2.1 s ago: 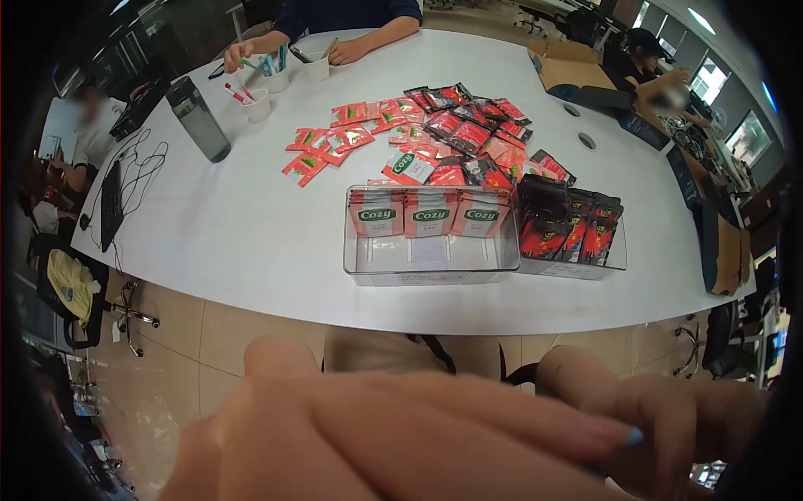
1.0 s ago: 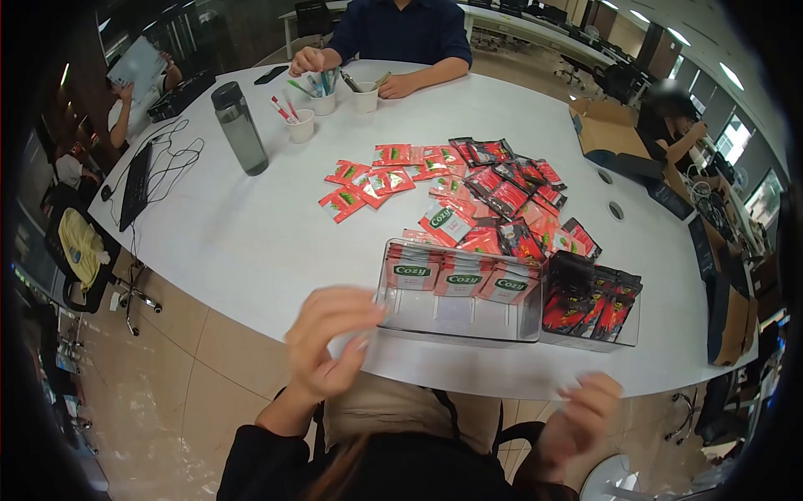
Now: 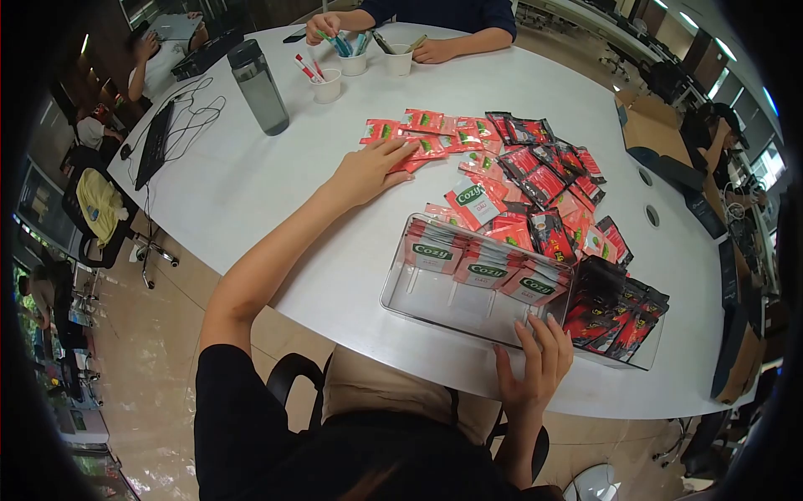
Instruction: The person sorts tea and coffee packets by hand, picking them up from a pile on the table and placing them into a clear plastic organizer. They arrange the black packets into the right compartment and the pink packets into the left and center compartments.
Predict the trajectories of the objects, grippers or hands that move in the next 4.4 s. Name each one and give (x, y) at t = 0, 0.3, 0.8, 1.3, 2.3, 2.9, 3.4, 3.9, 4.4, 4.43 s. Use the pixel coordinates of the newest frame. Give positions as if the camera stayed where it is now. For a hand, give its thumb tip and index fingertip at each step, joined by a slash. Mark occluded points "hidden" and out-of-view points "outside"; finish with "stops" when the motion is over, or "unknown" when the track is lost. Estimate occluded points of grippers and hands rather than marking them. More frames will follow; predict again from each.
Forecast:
pink Cozy tea packet: (425, 148) (437, 144) (406, 175) (385, 292) (470, 276) (444, 270) (450, 272) (457, 274) (463, 276) (463, 276)
pink Cozy tea packet: (366, 177) (369, 179) (374, 183) (344, 256) (340, 282) (339, 289) (339, 291) (338, 297) (332, 308) (333, 307)
pink Cozy tea packet: (390, 165) (390, 167) (389, 171) (349, 294) (313, 255) (327, 242) (329, 244) (332, 248) (321, 261) (321, 265)
left hand: (410, 181)/(412, 144) (412, 162)/(428, 143) (381, 164)/(394, 154) (364, 276)/(358, 250) (310, 253)/(314, 239) (316, 252)/(321, 240) (316, 249)/(323, 239) (317, 250)/(326, 243) (304, 260)/(308, 252) (301, 262)/(307, 253)
right hand: (501, 348)/(519, 327) (501, 349)/(517, 328) (503, 349)/(517, 328) (399, 359)/(410, 328) (486, 289)/(488, 242) (432, 283)/(438, 276) (437, 264)/(439, 240) (425, 266)/(430, 245) (329, 335)/(353, 325) (331, 333)/(352, 323)

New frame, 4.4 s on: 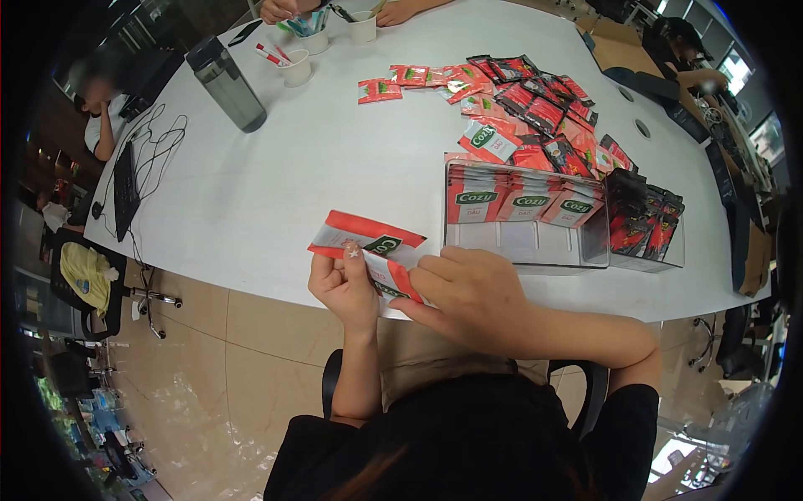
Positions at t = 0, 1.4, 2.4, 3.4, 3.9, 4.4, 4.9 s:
pink Cozy tea packet: (393, 281) (525, 204) (527, 211) stops
pink Cozy tea packet: (366, 238) (353, 200) (448, 276) (574, 216) (572, 214) (579, 219) (579, 219)
left hand: (345, 241)/(346, 230) (360, 225)/(352, 204) (429, 273)/(403, 260) (456, 258)/(443, 208) (463, 263)/(446, 209) (466, 267)/(452, 205) (473, 262)/(462, 201)
right hand: (404, 308)/(427, 288) (537, 218)/(534, 198) (504, 311)/(509, 256) (586, 226)/(585, 192) (582, 222)/(580, 157) (626, 221)/(645, 199) (665, 262)/(650, 253)

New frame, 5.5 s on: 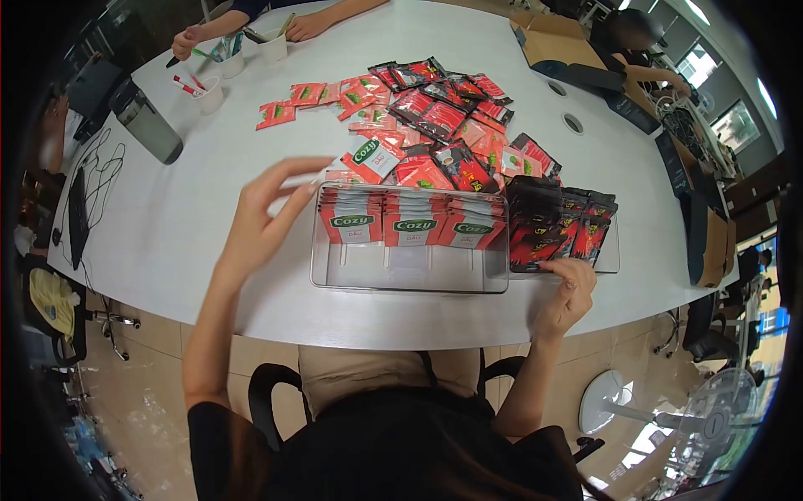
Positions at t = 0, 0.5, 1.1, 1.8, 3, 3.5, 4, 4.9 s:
black and red coffee packet: (463, 167) (463, 167) (463, 167) (467, 163) (437, 165) (508, 288) (618, 241) hidden
black and red coffee packet: (440, 120) (452, 119) (454, 104) (472, 144) (395, 118) (472, 305) (470, 322) (469, 318)
black and red coffee packet: hidden hidden hidden hidden (377, 183) (444, 335) (467, 341) hidden
left hand: (312, 188)/(326, 163) (425, 144)/(464, 98) (456, 111)/(478, 104) (441, 183)/(481, 150) (352, 130)/(386, 126) (444, 306)/(461, 302) (441, 322)/(458, 314) (443, 323)/(459, 314)
right hand: (570, 274)/(547, 266) (573, 272)/(551, 267) (570, 269)/(551, 268) (565, 266)/(550, 268) (572, 280)/(570, 269) (517, 297)/(520, 278) (619, 256)/(625, 261) (561, 261)/(568, 171)

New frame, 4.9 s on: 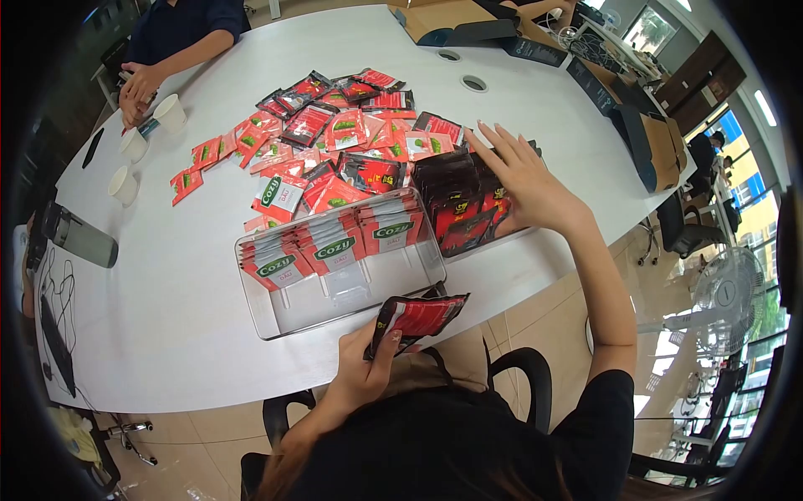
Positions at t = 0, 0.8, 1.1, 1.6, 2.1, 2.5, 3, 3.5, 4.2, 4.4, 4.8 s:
black and red coffee packet: (419, 318) (414, 311) (413, 310) (415, 311) (412, 308) (410, 309) (442, 365) (547, 190) hidden hidden hidden
black and red coffee packet: hidden hidden hidden hidden hidden hidden (397, 365) (420, 342) (422, 341) (422, 341) (417, 326)
left hand: (395, 332)/(408, 317) (390, 324)/(403, 315) (395, 326)/(402, 310) (396, 326)/(403, 308) (390, 322)/(399, 310) (393, 325)/(403, 305) (415, 359)/(424, 344) (407, 330)/(426, 321) (411, 330)/(427, 319) (413, 332)/(427, 320) (420, 345)/(419, 305)
right hand: (499, 225)/(471, 135) (499, 209)/(470, 135) (526, 215)/(501, 131) (530, 204)/(506, 129) (493, 218)/(470, 133) (512, 191)/(491, 148) (451, 334)/(421, 334) (575, 181)/(574, 172) (499, 226)/(476, 134) (497, 213)/(475, 134) (492, 214)/(474, 134)

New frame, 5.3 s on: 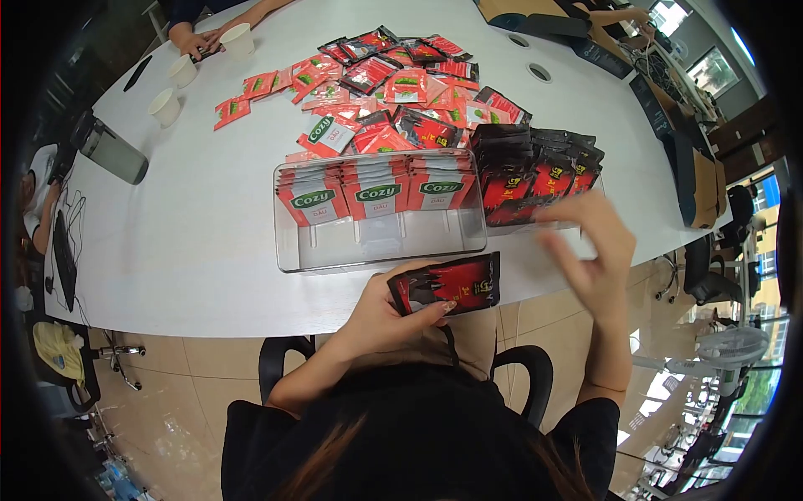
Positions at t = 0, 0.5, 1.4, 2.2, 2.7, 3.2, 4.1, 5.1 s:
black and red coffee packet: (447, 286) (593, 219) hidden (574, 186) (565, 183) (567, 181) (583, 181) (583, 181)
left hand: (445, 309)/(444, 265) (445, 307)/(458, 275) (449, 305)/(465, 285) (451, 305)/(466, 285) (452, 305)/(468, 286) (426, 330)/(448, 310) unknown
right hand: (537, 239)/(548, 214) (629, 223)/(632, 208) (544, 213)/(540, 113) (563, 205)/(581, 168) (548, 209)/(556, 115) (548, 198)/(546, 118) unknown

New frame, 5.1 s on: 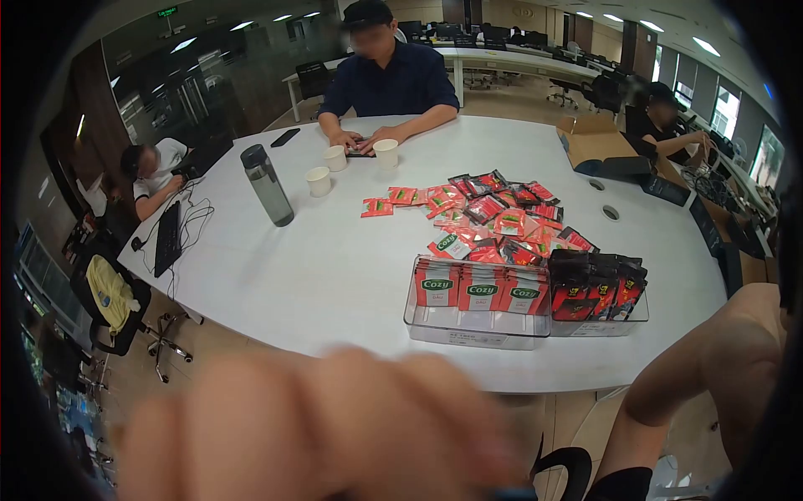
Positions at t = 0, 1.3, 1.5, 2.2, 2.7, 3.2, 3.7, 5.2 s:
clear plastic organizer with pink tea packets: (478, 303) (478, 303) (478, 303) (478, 303) (480, 299) (494, 300) stops
left hand: outside (367, 472)/(440, 456) (286, 496)/(299, 458) (419, 326)/(393, 273) (437, 333)/(412, 279) (449, 337)/(428, 281) (487, 244)/(501, 228) (543, 253)/(552, 243)

